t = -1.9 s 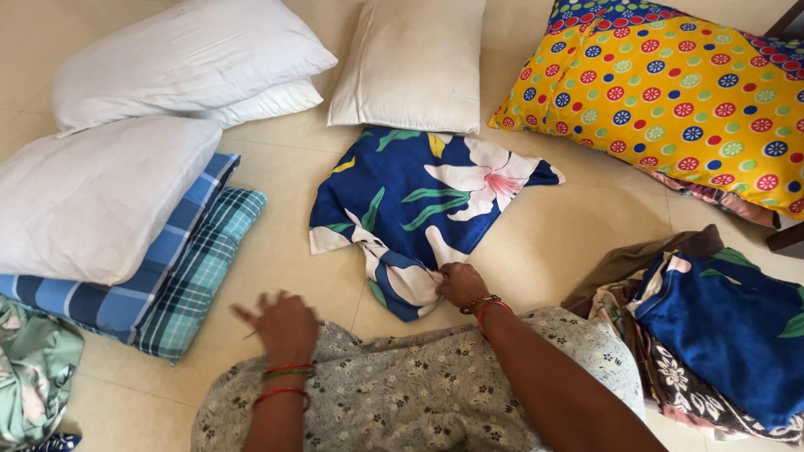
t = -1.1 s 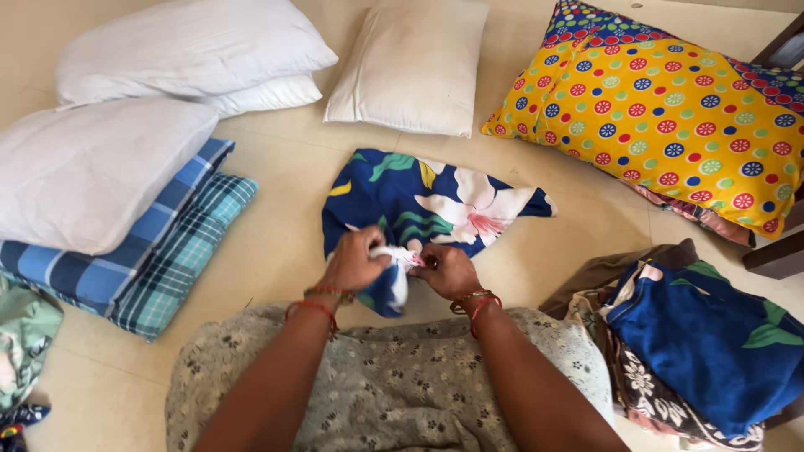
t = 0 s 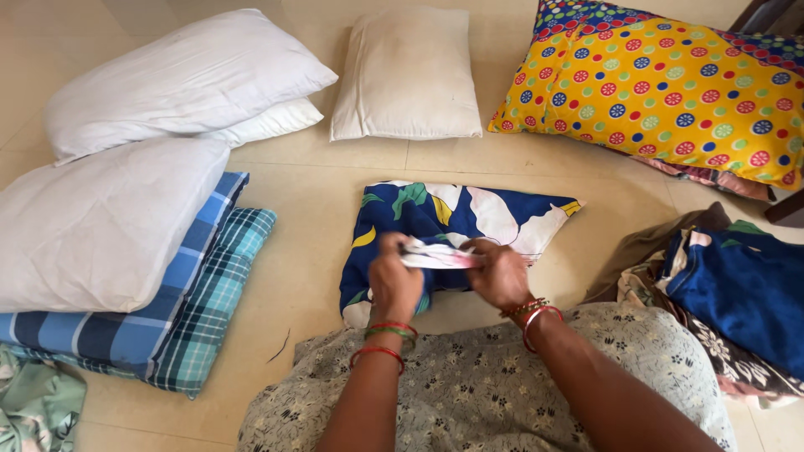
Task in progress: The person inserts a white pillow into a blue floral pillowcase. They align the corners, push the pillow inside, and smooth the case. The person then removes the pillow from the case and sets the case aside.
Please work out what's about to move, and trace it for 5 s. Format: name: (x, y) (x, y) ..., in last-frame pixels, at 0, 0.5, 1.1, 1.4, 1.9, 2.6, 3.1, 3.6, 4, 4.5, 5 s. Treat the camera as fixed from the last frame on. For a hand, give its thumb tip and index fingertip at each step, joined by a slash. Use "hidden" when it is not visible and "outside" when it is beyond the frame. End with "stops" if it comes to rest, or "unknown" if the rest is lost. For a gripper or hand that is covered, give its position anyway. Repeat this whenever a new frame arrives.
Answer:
blue floral pillowcase: (446, 229) (447, 234) (459, 232) (463, 230) (462, 230) (481, 216) (473, 244) (435, 236) (413, 150) (382, 169) (422, 212)
left hand: (413, 245)/(403, 237) (443, 277)/(447, 248) (399, 267)/(391, 252) (420, 294)/(413, 274) (425, 292)/(413, 271) (438, 275)/(440, 254) (392, 252)/(390, 247) (327, 224)/(328, 199) (344, 243)/(338, 242) (353, 282)/(338, 267) (464, 300)/(460, 300)
right hand: (465, 266)/(463, 254) (474, 245)/(470, 239) (496, 233)/(515, 199) (472, 271)/(469, 250) (472, 290)/(484, 286) (467, 262)/(456, 250) (523, 204)/(515, 193) (540, 184)/(528, 171) (531, 178)/(546, 140) (473, 261)/(466, 229) (473, 263)/(465, 237)

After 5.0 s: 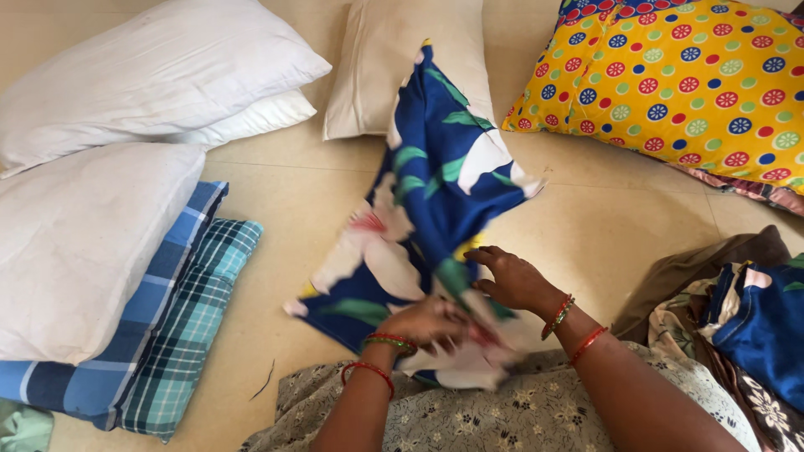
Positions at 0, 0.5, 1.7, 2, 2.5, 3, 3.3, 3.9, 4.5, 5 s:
blue floral pillowcase: (421, 226) (436, 250) (425, 222) (456, 272) (467, 284) (453, 264) (450, 295) (396, 115) (441, 284) (434, 271)
left hand: (465, 331)/(461, 328) (420, 348)/(404, 341) (246, 244)/(261, 235) (371, 286)/(364, 285) (343, 278)/(329, 241) (273, 270)/(265, 250) (218, 289)/(218, 269) (254, 230)/(252, 215) (312, 281)/(304, 276) (367, 299)/(327, 292)
right hand: (477, 289)/(469, 257) (484, 288)/(477, 261) (597, 176)/(598, 151) (557, 209)/(561, 171) (584, 218)/(576, 181) (629, 202)/(630, 181) (685, 254)/(678, 253) (604, 185)/(607, 171) (570, 247)/(576, 246) (526, 263)/(547, 246)

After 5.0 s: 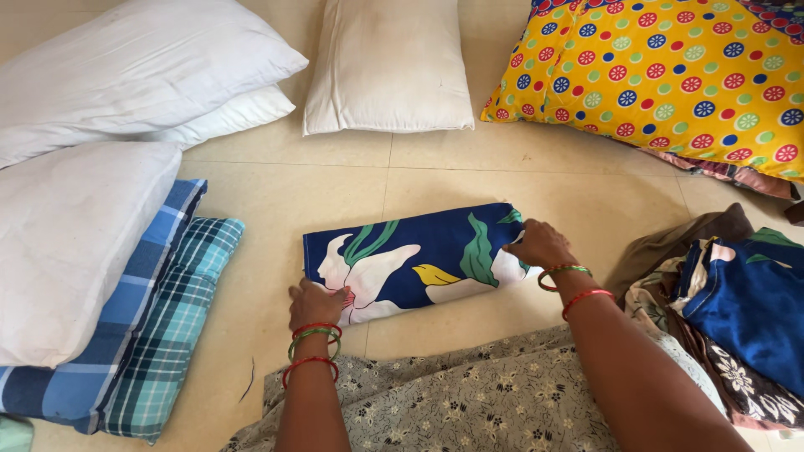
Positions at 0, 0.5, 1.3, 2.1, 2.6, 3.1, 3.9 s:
blue floral pillowcase: (415, 261) (420, 263) (546, 211) outside outside outside hidden
left hand: (349, 292)/(309, 287) (347, 301)/(324, 305) (587, 272)/(572, 224) (779, 355)/(799, 304) (631, 302)/(632, 240) (556, 256)/(536, 207) (541, 242)/(510, 209)
right hand: (504, 249)/(523, 232) (510, 263)/(532, 255) (569, 243)/(576, 234) (723, 345)/(754, 297) (686, 300)/(700, 263) (602, 196)/(617, 155) (582, 141)/(600, 91)

